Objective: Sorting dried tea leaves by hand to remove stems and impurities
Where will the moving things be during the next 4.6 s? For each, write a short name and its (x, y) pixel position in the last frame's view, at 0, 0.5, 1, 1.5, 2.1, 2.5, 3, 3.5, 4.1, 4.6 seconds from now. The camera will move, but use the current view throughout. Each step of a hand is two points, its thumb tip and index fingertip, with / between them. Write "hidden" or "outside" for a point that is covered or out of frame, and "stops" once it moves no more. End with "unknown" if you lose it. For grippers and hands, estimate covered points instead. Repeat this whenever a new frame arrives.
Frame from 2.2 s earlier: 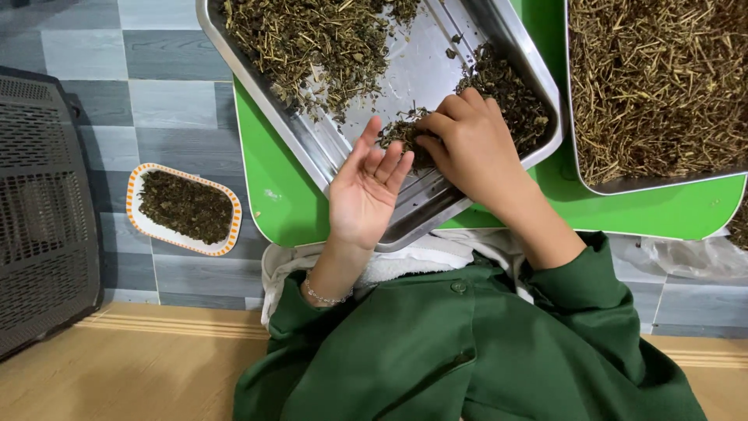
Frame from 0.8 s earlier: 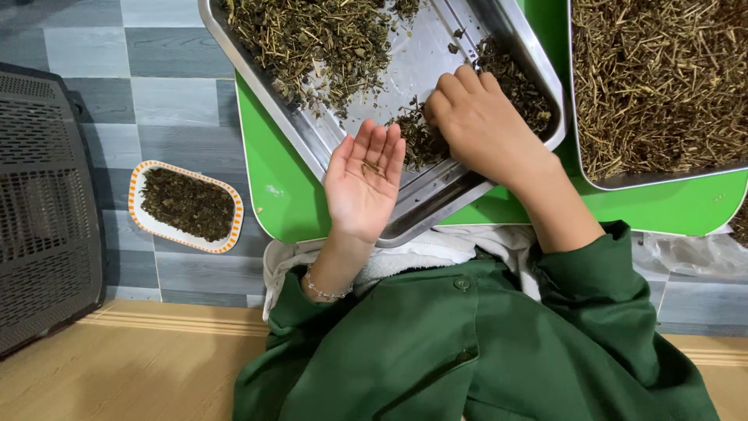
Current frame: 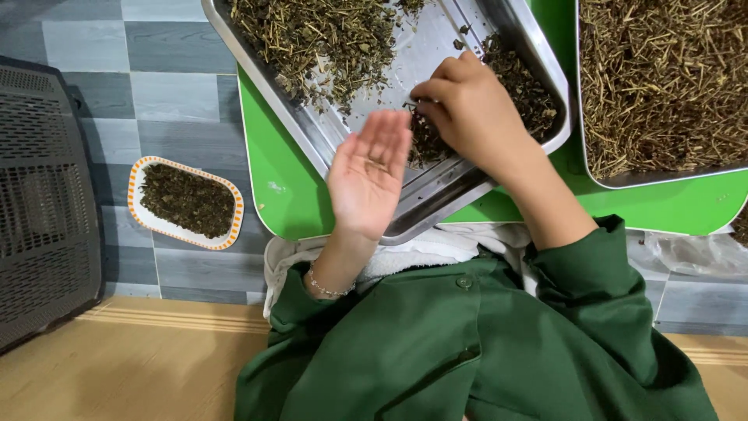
small bunch of tea stems: (376, 165) (367, 168) (367, 167) (369, 164) (383, 163) (369, 161) (369, 162) (370, 162) (390, 165) (392, 163)
left hand: (352, 134)/(377, 117) (340, 143)/(350, 128) (342, 141)/(355, 128) (348, 137)/(366, 123) (360, 134)/(386, 114) (344, 138)/(363, 121) (346, 139)/(362, 124) (346, 139)/(363, 125) (374, 135)/(409, 119) (374, 134)/(407, 119)
right hand: (419, 104)/(417, 91) (435, 98)/(435, 99) (420, 112)/(424, 95) (432, 95)/(429, 96) (389, 141)/(386, 139) (432, 134)/(436, 129) (421, 168)/(423, 166) (424, 145)/(423, 141) (421, 145)/(410, 132) (415, 157)/(400, 130)

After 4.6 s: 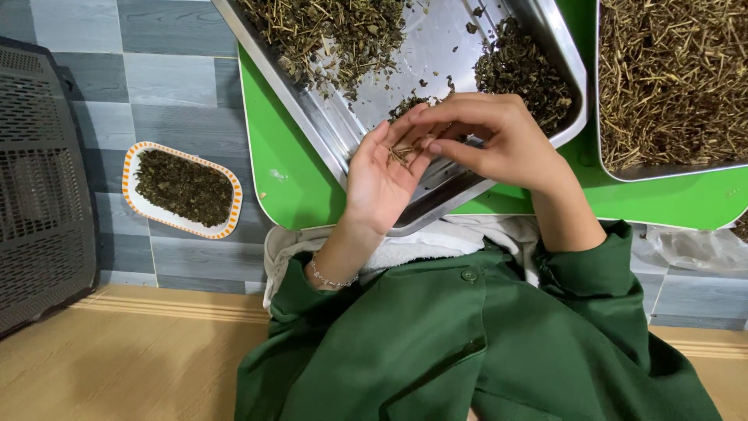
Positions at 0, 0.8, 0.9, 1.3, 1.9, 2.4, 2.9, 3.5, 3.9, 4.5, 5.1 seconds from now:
small bunch of tea stems: (400, 153) (377, 150) (376, 150) (382, 151) (375, 151) (378, 150) (388, 153) (384, 151) (384, 151) (383, 150) (398, 148)
left hand: (382, 122)/(416, 108) (349, 127)/(369, 106) (347, 127)/(367, 107) (356, 128)/(385, 107) (347, 128)/(368, 110) (352, 126)/(376, 109) (369, 124)/(398, 111) (361, 122)/(389, 105) (357, 125)/(377, 109) (358, 124)/(378, 112) (377, 121)/(413, 104)
right hand: (426, 147)/(412, 119) (418, 163)/(417, 152) (416, 159)/(420, 152) (399, 169)/(396, 160) (432, 147)/(433, 148) (429, 127)/(427, 126) (444, 111)/(443, 109) (456, 88)/(455, 81) (444, 104)/(443, 99) (446, 111)/(447, 110) (414, 137)/(406, 130)

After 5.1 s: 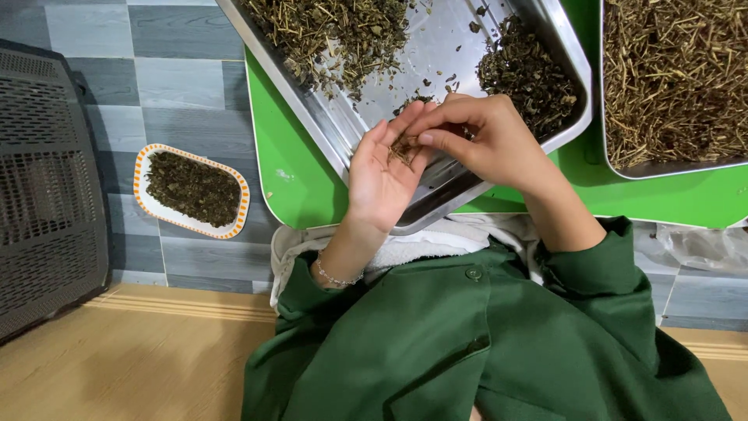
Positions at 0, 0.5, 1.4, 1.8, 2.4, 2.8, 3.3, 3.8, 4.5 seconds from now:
small bunch of tea stems: (402, 149) (402, 152) (397, 149) (396, 150) (399, 150) (398, 150) (385, 149) (385, 148) (400, 149)
left hand: (381, 122)/(416, 104) (381, 121)/(416, 101) (376, 122)/(413, 92) (375, 120)/(415, 92) (378, 121)/(417, 95) (374, 121)/(413, 94) (360, 126)/(380, 109) (360, 126)/(377, 113) (383, 121)/(422, 105)
right hand: (417, 137)/(409, 130) (415, 142)/(415, 131) (436, 142)/(436, 134) (413, 157)/(413, 148) (416, 152)/(421, 142) (446, 152)/(443, 144) (463, 140)/(458, 122) (446, 108)/(462, 102) (480, 112)/(474, 103)

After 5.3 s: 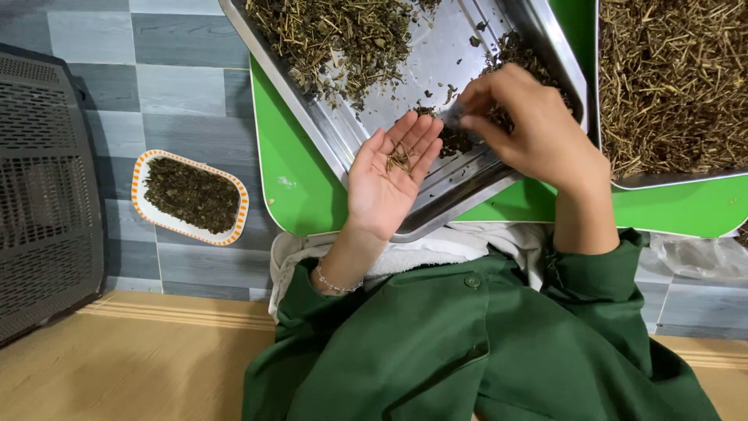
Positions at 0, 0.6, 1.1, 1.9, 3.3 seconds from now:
right hand: (470, 118)/(470, 104) (468, 124)/(466, 121) (466, 135)/(470, 129) (448, 114)/(456, 110) (460, 135)/(455, 126)

